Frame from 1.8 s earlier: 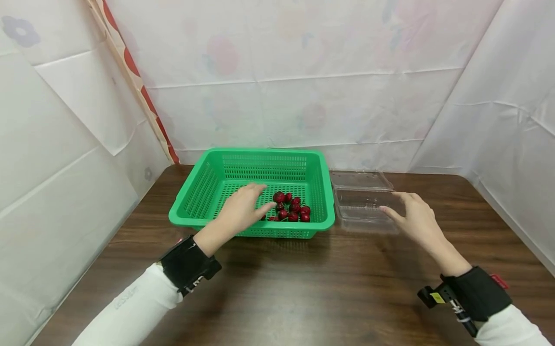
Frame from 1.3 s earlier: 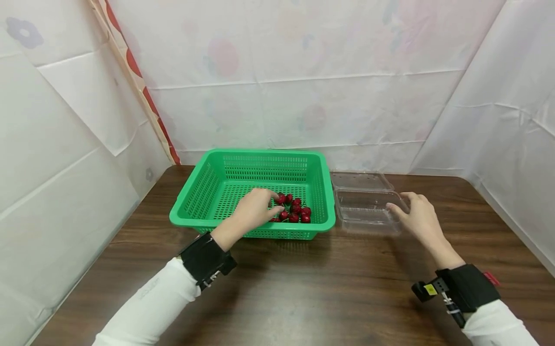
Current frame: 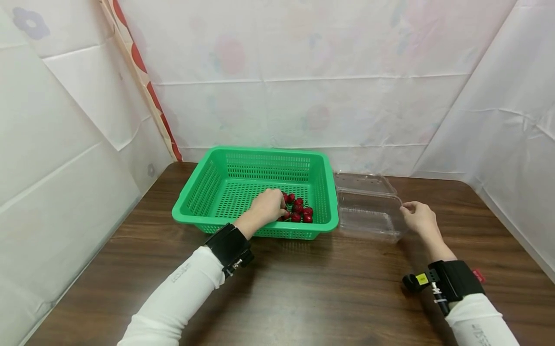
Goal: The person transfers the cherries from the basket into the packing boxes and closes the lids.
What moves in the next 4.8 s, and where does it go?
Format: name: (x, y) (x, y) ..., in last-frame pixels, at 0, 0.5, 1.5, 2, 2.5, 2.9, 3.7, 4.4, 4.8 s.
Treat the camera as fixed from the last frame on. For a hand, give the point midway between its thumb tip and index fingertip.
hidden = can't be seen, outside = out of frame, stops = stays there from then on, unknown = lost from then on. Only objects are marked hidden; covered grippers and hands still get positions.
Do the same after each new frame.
clear plastic clamshell box: (369, 208) (368, 212) (370, 222) stops
pair of red cherries: hidden hidden (283, 213) (283, 205) (297, 195) (316, 194) (356, 212) (369, 235) (367, 243)
left hand: (279, 215) (276, 215) (268, 210) (269, 200) (282, 192) (302, 195) (342, 216) (357, 238) (355, 245)
right hand: (397, 206) (397, 214) (401, 227) (402, 230) stops

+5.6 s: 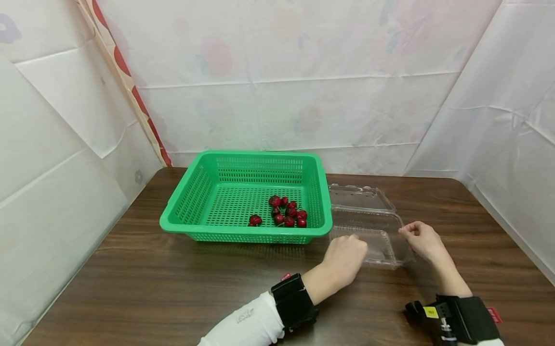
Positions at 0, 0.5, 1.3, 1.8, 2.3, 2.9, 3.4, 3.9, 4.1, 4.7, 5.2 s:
pair of red cherries: (297, 210) (297, 210) (297, 210) (297, 210) hidden hidden hidden (305, 215) (306, 214) (307, 213) (306, 202)
left hand: (350, 255) (354, 257) (356, 252) (340, 233) (315, 212) (299, 212) (298, 212) (297, 219) (295, 216) (295, 212) (298, 207)

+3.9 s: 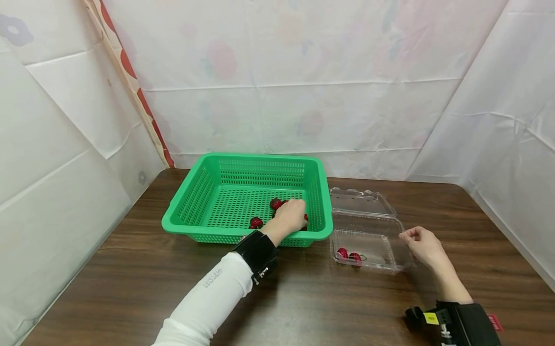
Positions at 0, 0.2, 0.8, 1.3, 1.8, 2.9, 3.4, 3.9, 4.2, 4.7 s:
pair of red cherries: (305, 218) (306, 217) (307, 216) (306, 205) (308, 196) (352, 216) (360, 231) (359, 235) (355, 235) (352, 233)
left hand: (297, 221) (295, 218) (295, 215) (299, 210) (303, 207) (345, 234) (351, 248) (347, 254) stops

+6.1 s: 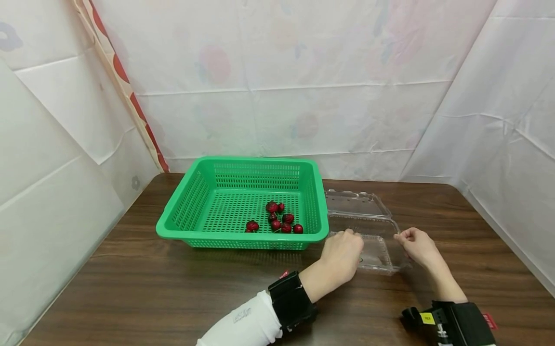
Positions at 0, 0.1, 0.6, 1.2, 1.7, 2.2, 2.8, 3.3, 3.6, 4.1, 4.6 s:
left hand: (351, 255) (352, 254) (343, 244) (321, 220) (297, 218) (284, 222) (283, 227) (279, 224) (278, 223) (278, 223) (278, 229)

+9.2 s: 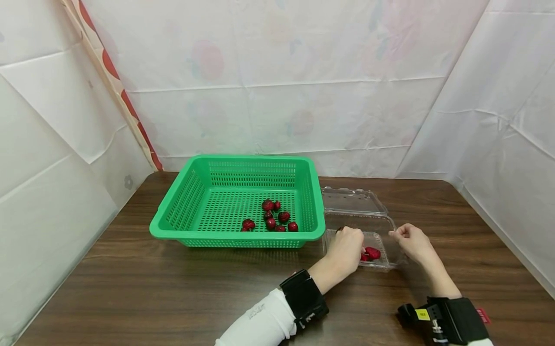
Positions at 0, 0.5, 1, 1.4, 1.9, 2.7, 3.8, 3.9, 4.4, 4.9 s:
left hand: (353, 249) (357, 252) (359, 252) (350, 247) (328, 236) (277, 213) (244, 220) (244, 221) (245, 224) (243, 228)

